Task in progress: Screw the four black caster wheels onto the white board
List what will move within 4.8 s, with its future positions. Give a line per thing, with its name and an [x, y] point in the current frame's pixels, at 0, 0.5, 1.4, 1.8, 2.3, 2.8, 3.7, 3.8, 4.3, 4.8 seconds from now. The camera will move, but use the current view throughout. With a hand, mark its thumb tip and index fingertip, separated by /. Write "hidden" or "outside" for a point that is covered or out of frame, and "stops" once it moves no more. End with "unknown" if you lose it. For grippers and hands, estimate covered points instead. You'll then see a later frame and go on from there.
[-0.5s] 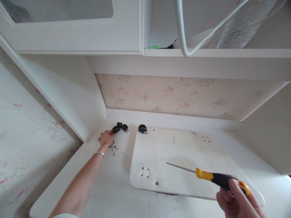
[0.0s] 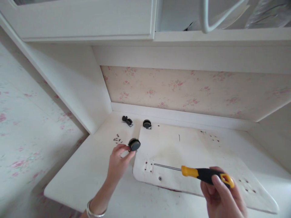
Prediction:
yellow and black screwdriver: [196, 173] [190, 173] [189, 177] [189, 179] [187, 180] [186, 182] stops
black caster wheel: [134, 145] [152, 158] [152, 162] [152, 162] [152, 163] stops
left hand: [133, 150]/[131, 151] [149, 167]/[149, 166] [145, 171]/[149, 173] [144, 170]/[148, 173] stops
right hand: [213, 174]/[213, 171] [204, 175]/[204, 170] [202, 182]/[203, 176] [200, 184]/[203, 177] [199, 186]/[202, 180] [199, 189]/[202, 183] [200, 189]/[202, 183] [200, 189]/[202, 183] [199, 187]/[202, 181] [199, 187]/[201, 180]

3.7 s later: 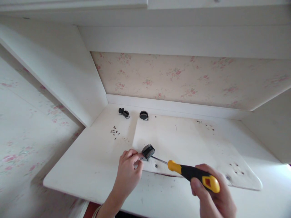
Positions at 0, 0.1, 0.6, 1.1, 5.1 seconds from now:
left hand: [139, 160]/[144, 159] [139, 160]/[145, 159] [140, 160]/[144, 161] [140, 160]/[144, 160] [120, 142]/[121, 143]

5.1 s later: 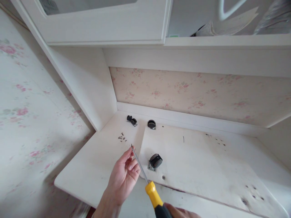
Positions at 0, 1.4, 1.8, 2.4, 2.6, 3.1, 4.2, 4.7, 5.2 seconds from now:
yellow and black screwdriver: hidden hidden hidden hidden [189, 174] [181, 172] [178, 181] [179, 180] [177, 176]
small dark screw: [132, 147] hidden hidden hidden [153, 169] [151, 169] stops
left hand: [131, 148]/[132, 148] [139, 157]/[141, 161] [142, 162]/[138, 154] [148, 164]/[139, 152] [148, 164]/[140, 153] [148, 164]/[138, 151] [148, 164]/[140, 150] stops

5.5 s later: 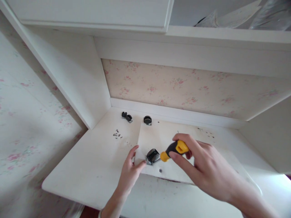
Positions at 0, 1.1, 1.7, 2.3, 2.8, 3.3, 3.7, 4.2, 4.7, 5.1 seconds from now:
yellow and black screwdriver: [169, 153] [164, 157] [163, 157] [164, 156] [162, 150] [165, 157] [162, 154] [162, 161] [163, 155] [164, 152]
right hand: [174, 153]/[174, 145] [164, 158]/[165, 152] [165, 158]/[164, 151] [165, 157]/[164, 150] [162, 155]/[165, 146] [163, 163]/[172, 155] [163, 164]/[170, 152] [166, 166]/[165, 156] [163, 160]/[172, 152] [163, 157]/[174, 151]

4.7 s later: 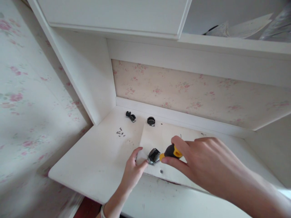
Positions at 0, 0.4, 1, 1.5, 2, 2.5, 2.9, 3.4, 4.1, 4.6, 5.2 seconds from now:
yellow and black screwdriver: [168, 153] [169, 151] [169, 159] [169, 157] [173, 154] [169, 152] [169, 153] [169, 155] [171, 158] [172, 161] [174, 163]
left hand: [147, 159]/[143, 148] [147, 159]/[142, 148] [148, 161]/[142, 148] [148, 161]/[142, 149] [147, 161]/[142, 149] [148, 160]/[142, 149] [147, 159]/[142, 149] [147, 159]/[143, 149] [116, 134]/[117, 134] [119, 131]/[117, 130] [120, 132]/[118, 131]
right hand: [167, 158]/[176, 152] [167, 155]/[178, 151] [171, 161]/[178, 158] [167, 167]/[173, 156] [175, 155]/[170, 142] [167, 159]/[166, 149] [171, 159]/[167, 143] [170, 162]/[170, 141] [174, 163]/[175, 144] [176, 166]/[175, 148] [176, 170]/[177, 150]

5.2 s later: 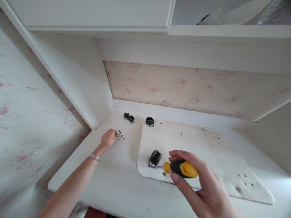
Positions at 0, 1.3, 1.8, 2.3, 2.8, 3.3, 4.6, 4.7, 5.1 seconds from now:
yellow and black screwdriver: [174, 168] [189, 172] [168, 166] [165, 167] [166, 173] [181, 168] [153, 158] stops
small dark screw: hidden hidden [135, 153] [136, 152] [138, 154] [145, 165] hidden hidden hidden
left hand: [119, 135]/[117, 134] [128, 151]/[132, 149] [128, 154]/[133, 152] [132, 155]/[136, 152] [133, 156]/[138, 152] [138, 160]/[135, 153] [146, 163]/[140, 152] stops
right hand: [177, 175]/[176, 154] [201, 178]/[216, 174] [177, 175]/[189, 167] [176, 180]/[181, 171] [181, 186]/[183, 183] [191, 169]/[198, 164] [158, 161]/[153, 147] [160, 161]/[152, 142] [167, 162]/[156, 143]

